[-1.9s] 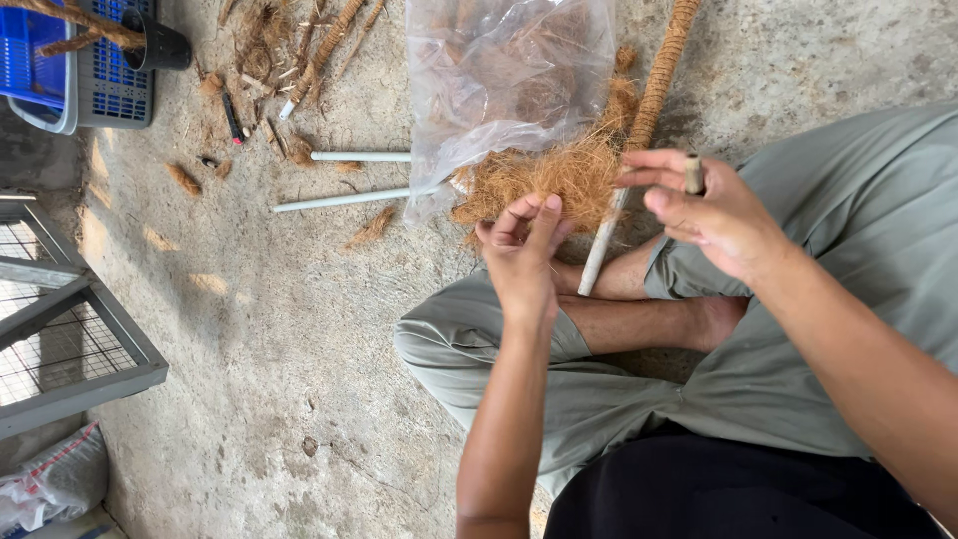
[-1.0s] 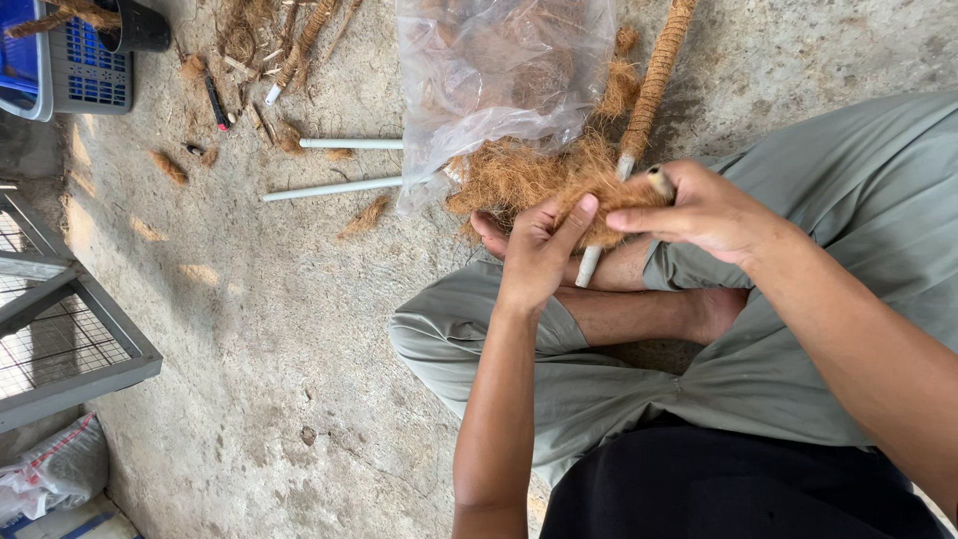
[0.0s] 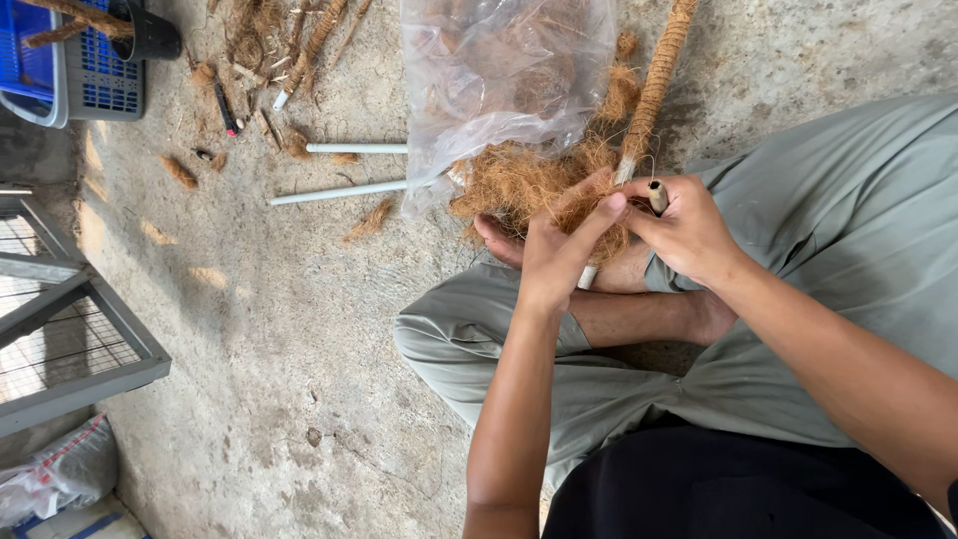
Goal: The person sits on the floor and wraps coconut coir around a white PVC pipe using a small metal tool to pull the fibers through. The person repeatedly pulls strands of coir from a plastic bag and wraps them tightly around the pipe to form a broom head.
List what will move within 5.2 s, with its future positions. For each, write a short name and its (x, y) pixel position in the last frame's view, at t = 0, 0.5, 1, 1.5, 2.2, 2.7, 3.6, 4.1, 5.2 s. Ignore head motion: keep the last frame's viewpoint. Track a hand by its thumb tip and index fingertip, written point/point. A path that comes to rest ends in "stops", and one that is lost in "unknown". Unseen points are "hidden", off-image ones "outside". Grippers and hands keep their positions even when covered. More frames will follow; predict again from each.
handful of brown coconut coir: (596, 219) (603, 223) (617, 224) (614, 218) (612, 197) (620, 213) (614, 228) (603, 228) (591, 194)
small hollow tube tool (thread spool): (657, 196) (653, 196) (657, 186) (665, 192) (681, 178) (667, 196) (660, 198) (663, 192) (649, 198)
left hand: (606, 207)/(605, 183) (603, 197)/(615, 157) (603, 229)/(615, 177) (602, 205)/(610, 176) (565, 226)/(558, 175) (603, 215)/(603, 183) (605, 215)/(612, 196) (585, 213)/(591, 207) (573, 216)/(583, 204)
right hand: (613, 207)/(613, 206) (612, 217)/(613, 223) (623, 192)/(622, 215) (611, 209)/(602, 199) (624, 190)/(619, 190) (619, 201)/(610, 194) (609, 224)/(607, 222) (610, 217)/(612, 220) (601, 223)/(600, 221)

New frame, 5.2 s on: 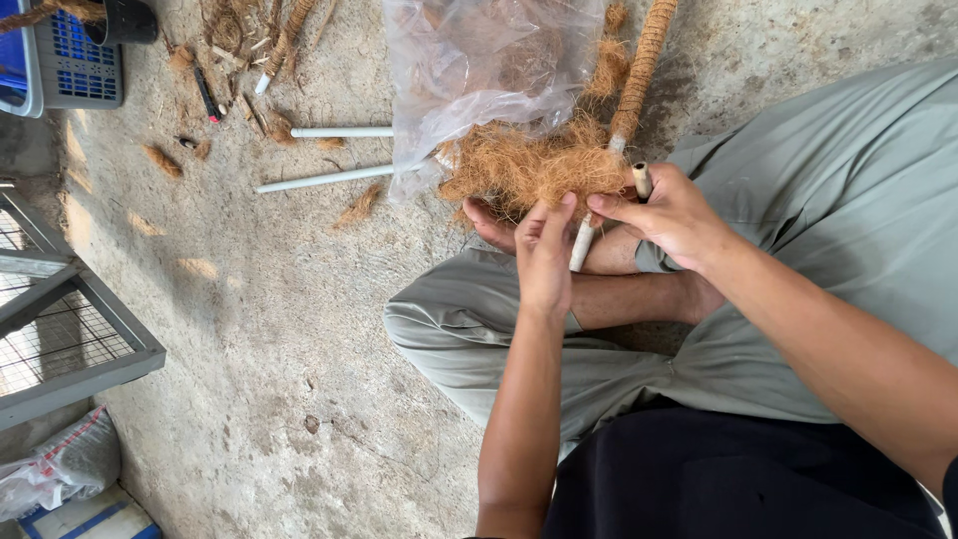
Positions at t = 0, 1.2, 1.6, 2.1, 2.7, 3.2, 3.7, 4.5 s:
handful of brown coconut coir: (584, 177) (590, 189) (601, 198) (608, 213) (623, 214) (617, 211) (629, 213) (611, 186)
small hollow tube tool (thread spool): (642, 180) (653, 170) (655, 176) (660, 171) (660, 174) (666, 175) (671, 171) hidden
left hand: (565, 200)/(575, 188) (562, 197)/(587, 199) (584, 180)/(586, 155) (590, 192)/(606, 175) (609, 201)/(610, 220) (542, 197)/(499, 183) (633, 197)/(606, 190) (632, 191)/(610, 194)
right hand: (594, 206)/(593, 204) (601, 206)/(595, 189) (607, 212)/(600, 193) (609, 193)/(601, 188) (613, 175)/(615, 182) (618, 174)/(623, 185) (630, 166)/(620, 186) (639, 148)/(622, 184)

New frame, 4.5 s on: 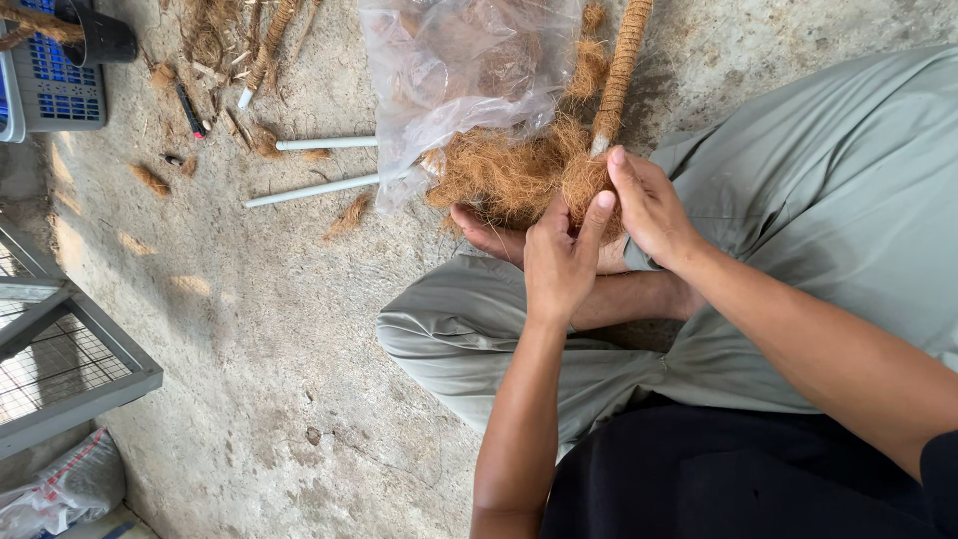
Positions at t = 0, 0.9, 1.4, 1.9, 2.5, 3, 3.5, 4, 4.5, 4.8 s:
handful of brown coconut coir: (591, 189) (529, 177) (514, 227) (540, 238) (547, 228) (553, 224) (591, 242) (558, 216) (557, 205) (593, 215)
small hollow tube tool (thread spool): hidden (607, 145) (592, 97) (523, 135) (549, 120) (566, 80) outside (630, 86) (620, 115) (616, 97)
left hand: (611, 194)/(590, 196) (555, 174)/(551, 169) (532, 227)/(539, 223) (550, 233)/(566, 237) (556, 214)/(569, 216) (561, 211)/(579, 218) (603, 232)/(615, 249) (556, 202)/(582, 199) (565, 197)/(587, 194) (597, 206)/(619, 203)
right hand: (617, 150)/(603, 185) (572, 155)/(581, 168) (550, 114)/(567, 131) (521, 133)/(512, 127) (564, 104)/(534, 103) (545, 90)/(560, 105) outside (585, 109)/(581, 99) (579, 137)/(620, 149) (590, 100)/(595, 129)

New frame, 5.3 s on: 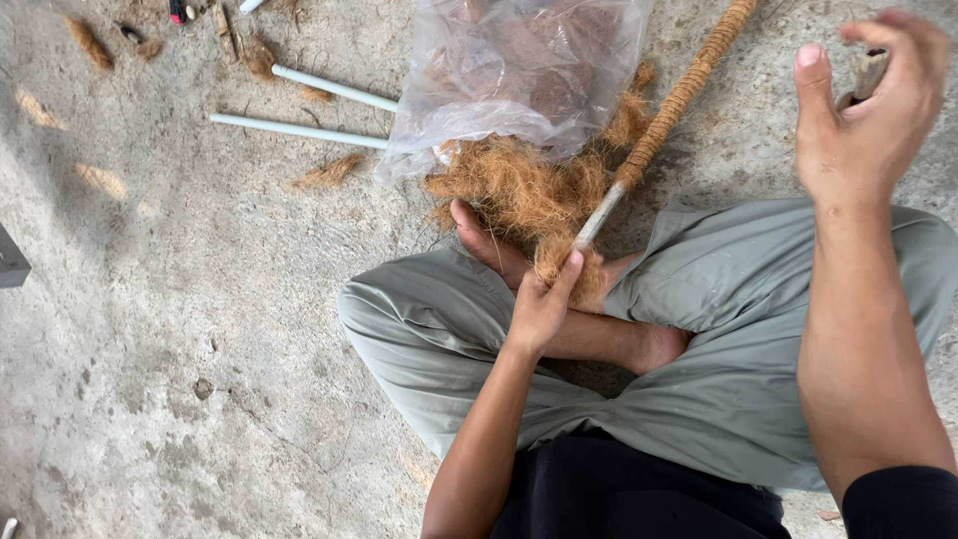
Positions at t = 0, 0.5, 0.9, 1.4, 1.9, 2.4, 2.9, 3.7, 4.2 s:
handful of brown coconut coir: (569, 269) (569, 235) (567, 223) (576, 239) (581, 239) (596, 248) (594, 245) (577, 250) (546, 257)
small hollow tube tool (thread spool): (870, 75) (745, 149) (627, 222) (620, 226) (618, 216) (636, 201) (637, 213) (627, 213) (762, 102)
left hand: (576, 257)/(592, 253) (565, 223)/(576, 204) (562, 224)/(485, 200) (557, 222)/(565, 196) (559, 212)/(574, 194) (557, 230)/(584, 221) (565, 224)/(580, 208) (564, 240)/(586, 229) (539, 253)/(556, 248)
right hand: (812, 72)/(826, 71) (693, 143)/(704, 143) (582, 226)/(575, 198) (579, 232)/(570, 210) (578, 237)/(571, 224) (600, 228)/(585, 227) (593, 233)/(584, 218) (585, 251)/(587, 231) (715, 107)/(719, 113)

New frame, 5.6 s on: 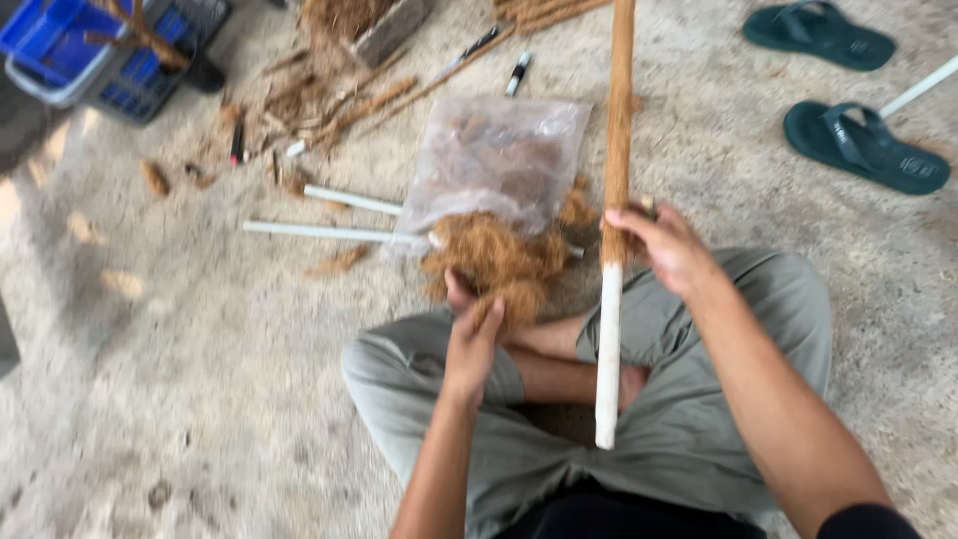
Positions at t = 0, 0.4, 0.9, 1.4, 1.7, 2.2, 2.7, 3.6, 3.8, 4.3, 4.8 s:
coir-wrapped white PVC pipe: (617, 172) (621, 152) (607, 131) (594, 169) (588, 148) (569, 139) (570, 138) (577, 136) (569, 140) (478, 174) (554, 150)
handful of brown coconut coir: (513, 304) (559, 240) (538, 234) (545, 251) (539, 240) (539, 234) (558, 242) (532, 256) (527, 252) (508, 251) (542, 255)
small hollow tube tool (thread spool): (647, 207) (664, 162) (602, 195) (595, 215) (591, 204) (572, 202) (581, 195) (572, 198) (612, 164) (734, 109) (569, 192)
left hand: (499, 304)/(512, 295) (557, 232)/(575, 220) (540, 238)/(553, 228) (543, 253)/(558, 237) (537, 248)/(551, 229) (530, 243)/(548, 226) (527, 240)/(556, 234) (545, 247)/(563, 247) (547, 247)/(556, 241) (514, 230)/(521, 243) (557, 247)/(557, 239)
right hand: (614, 213)/(610, 215) (611, 185)/(616, 185) (565, 213)/(565, 202) (562, 231)/(563, 221) (560, 223)/(566, 218) (545, 222)/(544, 212) (551, 217)/(553, 209) (550, 226)/(538, 213) (580, 180)/(578, 187) (698, 99)/(697, 136) (538, 207)/(540, 199)

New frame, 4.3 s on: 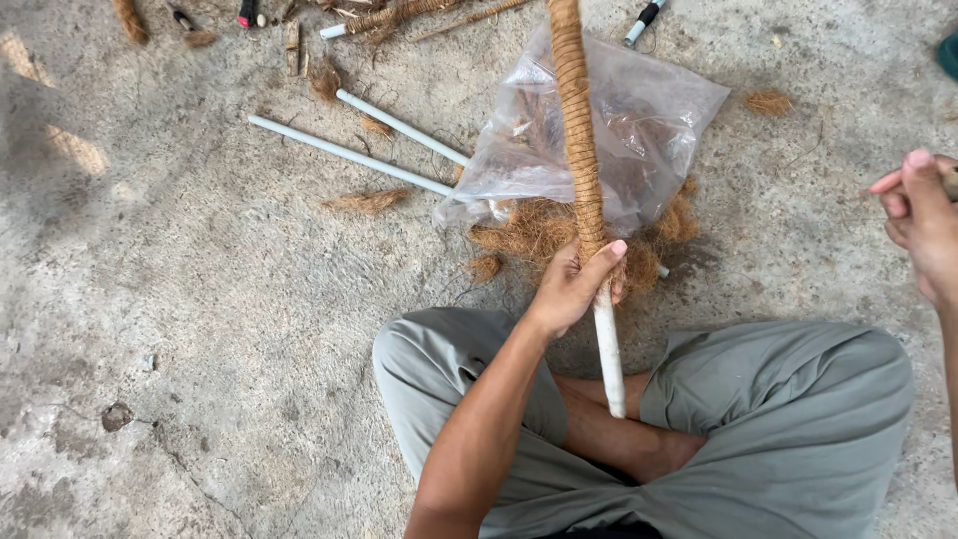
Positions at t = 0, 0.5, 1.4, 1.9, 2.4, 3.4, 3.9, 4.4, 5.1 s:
coir-wrapped white PVC pipe: (582, 157) (701, 159) (741, 155) (757, 146) (765, 155) (654, 93) (611, 34) (747, 51) (829, 504)
handful of brown coconut coir: (600, 269) (642, 286) (640, 263) (650, 273) (642, 271) (583, 213) (536, 171) (582, 142) hidden
small hollow tube tool (thread spool): (949, 183) (711, 225) (724, 212) (727, 216) (742, 224) (915, 329) (814, 354) (639, 500) hidden
left hand: (620, 249)/(616, 263) (671, 286)/(662, 270) (647, 266)/(643, 226) (660, 256)/(657, 241) (681, 275)/(661, 253) (596, 214)/(583, 200) (563, 163)/(543, 167) (581, 159)/(565, 155) (731, 384)/(718, 373)
right hand: (908, 153)/(873, 193) (666, 232)/(661, 218) (671, 212)/(675, 217) (668, 220)/(669, 223) (694, 233)/(719, 243) (863, 320)/(848, 323) (753, 345)/(782, 360) (643, 494)/(668, 466) (954, 160)/outside

